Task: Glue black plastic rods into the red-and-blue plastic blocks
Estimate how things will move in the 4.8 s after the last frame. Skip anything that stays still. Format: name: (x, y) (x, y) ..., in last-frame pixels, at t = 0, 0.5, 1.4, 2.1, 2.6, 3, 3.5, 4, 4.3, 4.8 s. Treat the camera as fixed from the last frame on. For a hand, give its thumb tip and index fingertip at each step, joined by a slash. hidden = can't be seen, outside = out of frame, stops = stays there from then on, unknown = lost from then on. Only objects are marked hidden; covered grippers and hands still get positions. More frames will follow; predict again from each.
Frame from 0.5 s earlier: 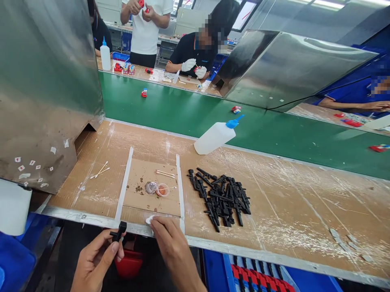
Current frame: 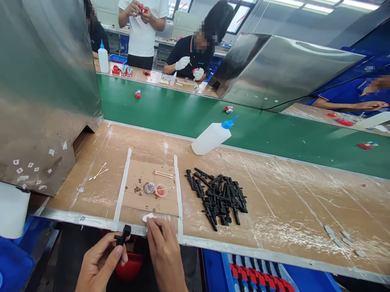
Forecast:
black plastic rod: (123, 238) (121, 234) (112, 231) hidden hidden (142, 222) (144, 217) (143, 223) (142, 223) (132, 216)
crumpled white tissue: (148, 217) (160, 228) (158, 223) (188, 192) (161, 148) stops
cotton swab glue applicator: (166, 188) (166, 188) (166, 188) (166, 188) (166, 188) (165, 190) (173, 191) (176, 194) (181, 206) (179, 202)
left hand: (121, 245)/(126, 242) (118, 242)/(122, 238) (112, 239)/(115, 239) unknown
right hand: (156, 230)/(148, 219) (166, 238)/(157, 230) (166, 230)/(155, 226) (189, 205)/(184, 199) (176, 161)/(172, 161) (166, 191)/(163, 189) (176, 193)/(176, 191) (180, 195)/(180, 193) (184, 207)/(185, 206) (182, 205)/(183, 203)

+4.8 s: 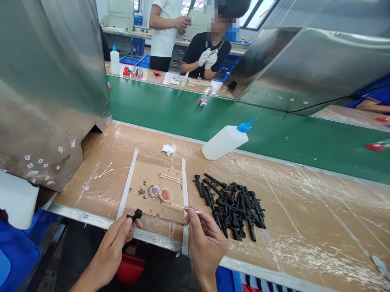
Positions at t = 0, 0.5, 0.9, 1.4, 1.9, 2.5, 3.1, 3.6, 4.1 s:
black plastic rod: (134, 217) (139, 218) (134, 227) (136, 230) stops
cotton swab glue applicator: (185, 208) (182, 209) (167, 219) (155, 225) (152, 225) (152, 224) (153, 226) stops
left hand: (129, 220)/(139, 225) (136, 217)/(142, 228) (135, 224)/(139, 237) (136, 224)/(138, 240) (136, 225)/(138, 241) (136, 224)/(138, 241) (138, 225)/(141, 242) stops
right hand: (188, 211)/(189, 210) (185, 211)/(186, 209) (170, 221)/(171, 218) (158, 229)/(158, 226) (156, 229)/(155, 226) stops

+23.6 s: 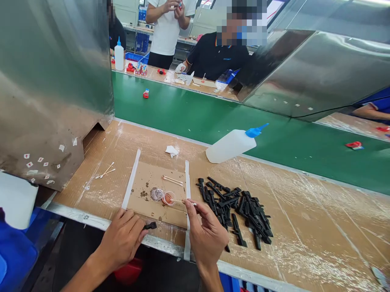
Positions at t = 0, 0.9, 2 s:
cotton swab glue applicator: (184, 202) (173, 228) (165, 229)
right hand: (187, 205)/(187, 202) (178, 228)/(178, 226) (168, 231)/(170, 228)

